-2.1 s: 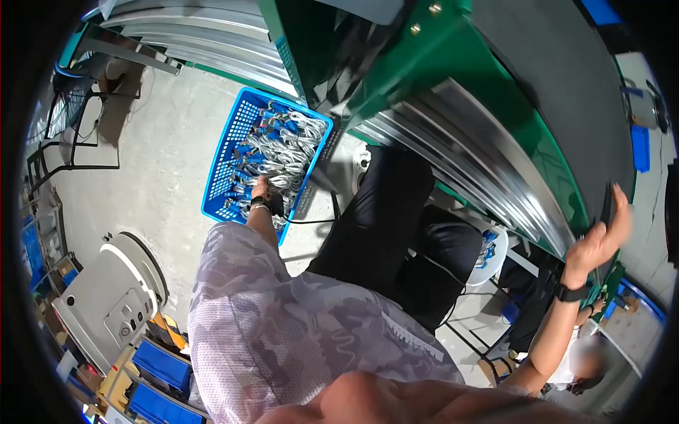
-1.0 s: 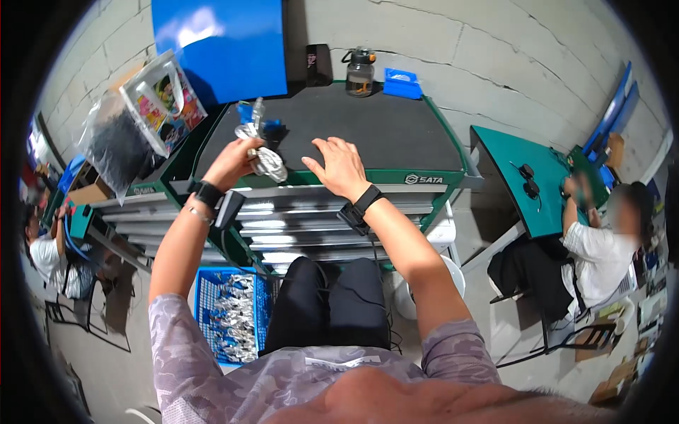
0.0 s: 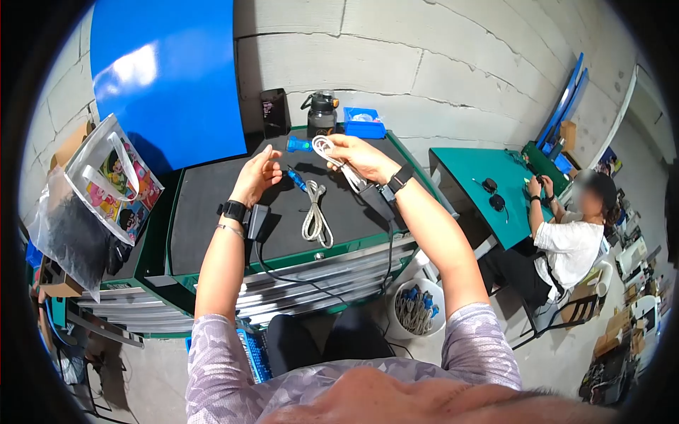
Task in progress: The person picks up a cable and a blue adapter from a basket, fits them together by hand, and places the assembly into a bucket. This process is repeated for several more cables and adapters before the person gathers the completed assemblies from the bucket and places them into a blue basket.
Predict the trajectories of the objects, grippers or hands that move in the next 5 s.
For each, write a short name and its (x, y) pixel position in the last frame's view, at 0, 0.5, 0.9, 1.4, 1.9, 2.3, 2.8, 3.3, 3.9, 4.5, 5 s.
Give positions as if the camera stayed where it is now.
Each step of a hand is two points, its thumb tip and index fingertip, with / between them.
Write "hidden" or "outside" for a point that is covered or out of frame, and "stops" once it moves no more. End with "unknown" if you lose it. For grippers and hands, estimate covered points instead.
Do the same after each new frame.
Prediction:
coiled silver cable with blue adapter: (335, 158) (309, 169) (310, 174) (316, 180) (317, 187) (311, 192) (313, 186) (329, 186) (322, 164) (304, 152) (307, 146)
left hand: (272, 149)/(280, 158) (260, 141)/(270, 152) (267, 143)/(279, 151) (274, 146)/(286, 153) (273, 144)/(281, 139) (273, 144)/(274, 156) (258, 139)/(276, 144) (263, 141)/(279, 144) (310, 180)/(314, 175) (288, 156)/(304, 163) (297, 165)/(301, 161)
right hand: (327, 152)/(318, 149) (299, 152)/(292, 149) (300, 151)/(291, 157) (298, 152)/(297, 163) (299, 153)/(291, 171) (294, 157)/(282, 179) (296, 157)/(289, 170) (296, 157)/(297, 156) (338, 123)/(322, 123) (320, 133)/(307, 127) (315, 134)/(308, 129)

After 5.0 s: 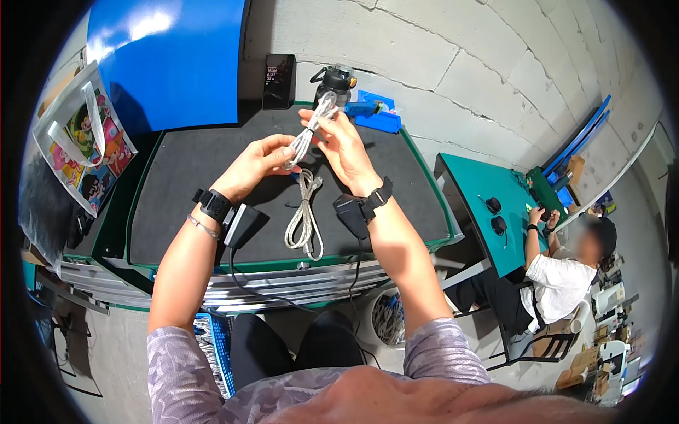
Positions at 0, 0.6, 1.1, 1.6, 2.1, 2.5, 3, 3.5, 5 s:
coiled silver cable with blue adapter: (312, 127) (291, 150) (282, 164) (290, 160) (293, 161) (289, 161) (289, 157) (295, 159) (295, 157)
left hand: (294, 149)/(300, 145) (283, 130)/(286, 122) (279, 132)/(281, 129) (275, 128)/(277, 130) (280, 132)/(272, 155) (274, 128)/(269, 150) (279, 133)/(270, 150) (284, 137)/(290, 142) (274, 127)/(275, 137)
right hand: (326, 114)/(317, 105) (286, 153)/(288, 136) (276, 159)/(281, 143) (292, 137)/(282, 143) (290, 142)/(281, 148) (288, 143)/(278, 149) (287, 143)/(280, 143) (295, 141)/(281, 145) (290, 137)/(275, 142)

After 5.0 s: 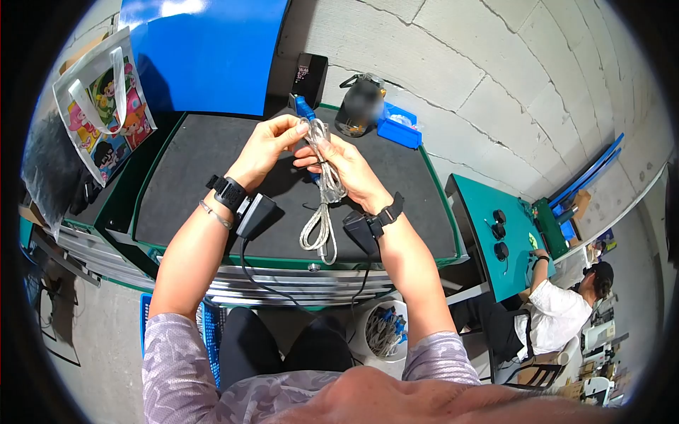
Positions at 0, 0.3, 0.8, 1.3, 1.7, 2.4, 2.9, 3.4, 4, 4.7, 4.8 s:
coiled silver cable with blue adapter: (324, 159) (337, 149) (345, 139) (335, 147) (346, 159) (333, 134) (349, 137) (354, 125) (477, 288) (400, 334) (394, 333)
left hand: (307, 126)/(306, 136) (305, 122)/(304, 133) (325, 152)/(328, 160) (321, 171)/(303, 168) (309, 124)/(316, 135) (296, 111)/(308, 116) (312, 131)/(315, 110) (306, 127)/(309, 119) (280, 116)/(286, 112) (265, 119)/(274, 110) (263, 120)/(271, 111)
right hand: (322, 138)/(304, 141) (346, 125)/(320, 123) (365, 118)/(345, 108) (360, 121)/(342, 116) (363, 121)/(335, 127) (335, 134)/(330, 133) (335, 142)/(342, 124) (343, 133)/(353, 118) (489, 289)/(481, 261) (407, 326)/(399, 328) (403, 324)/(395, 327)

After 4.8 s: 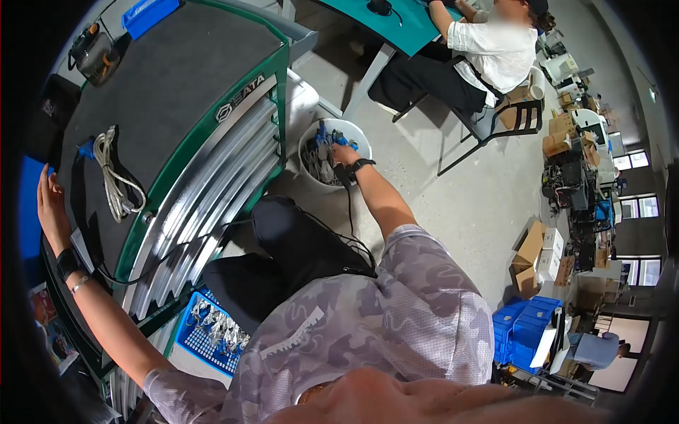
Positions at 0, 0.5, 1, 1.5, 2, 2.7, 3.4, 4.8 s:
coiled silver cable with blue adapter: (111, 171) (111, 171) (103, 157) (68, 159) (70, 170) (70, 163) (68, 167) (59, 175)
left hand: (48, 182)/(47, 167) (47, 166)/(52, 155) (45, 169)/(50, 160) (40, 171)/(57, 153) (41, 167)/(49, 152) (37, 173)/(45, 154) (36, 177)/(40, 159) unknown
right hand: (332, 142)/(328, 150) (236, 65)/(228, 50) (87, 170)/(102, 147) (55, 150)/(51, 171) (50, 166)/(57, 182) (49, 156)/(51, 168) (47, 148)/(53, 190) (34, 180)/(50, 205)

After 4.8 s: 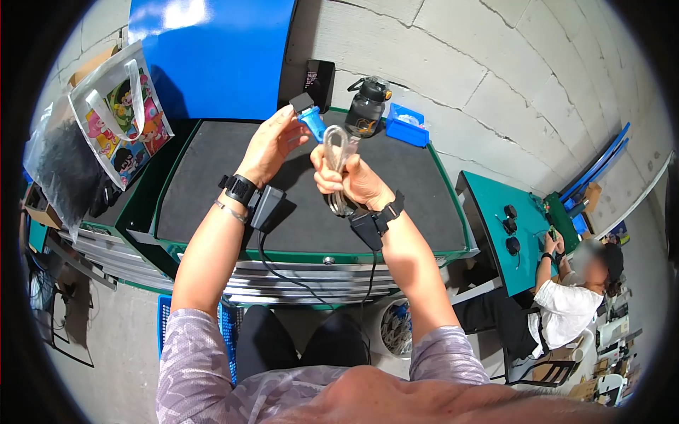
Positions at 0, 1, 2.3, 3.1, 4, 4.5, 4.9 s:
coiled silver cable with blue adapter: (335, 166) (339, 172) (343, 179) (344, 175) (351, 139) (343, 137) (351, 132)
left hand: (289, 107)/(307, 109) (298, 114)/(300, 111) (296, 111)/(300, 128) (299, 115)/(309, 110) (331, 169)/(326, 140) (319, 135)/(322, 155) (324, 138)/(328, 142)
right hand: (357, 157)/(316, 167) (326, 145)/(324, 152) (330, 139)/(325, 155) (322, 144)/(326, 145) (380, 122)/(377, 119) (368, 122)/(359, 116) (374, 121)/(372, 118)

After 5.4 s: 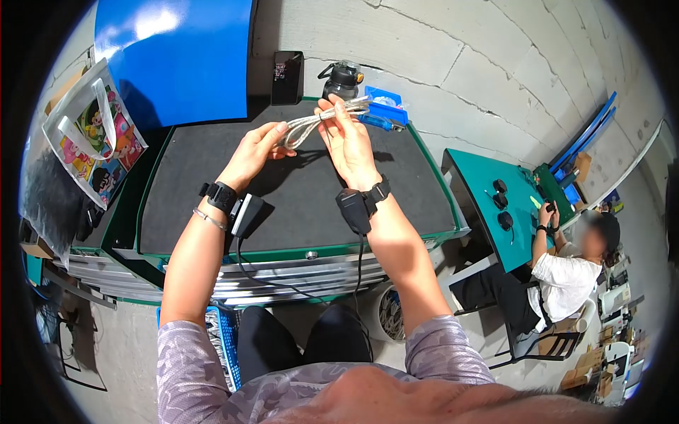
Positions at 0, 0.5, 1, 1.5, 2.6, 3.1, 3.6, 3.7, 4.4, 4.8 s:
coiled silver cable with blue adapter: (318, 119) (318, 122) (321, 125) (323, 135) (321, 130) (321, 128) (370, 185) (419, 257) (408, 345) (422, 325)
left hand: (285, 126)/(294, 132) (281, 122)/(290, 138) (302, 149)/(300, 144) (301, 161)/(298, 151) (302, 159)/(300, 151) (304, 157)/(302, 151) (280, 124)/(291, 137) (284, 134)/(292, 141) (291, 198)/(295, 193) (284, 202)/(281, 202)
right hand: (342, 105)/(330, 98) (342, 104)/(326, 106) (350, 103)/(329, 106) (344, 104)/(329, 117) (350, 103)/(327, 109) (335, 107)/(323, 107) (387, 160)/(367, 160) (421, 243)/(410, 242) (403, 357)/(403, 358) (421, 323)/(423, 323)

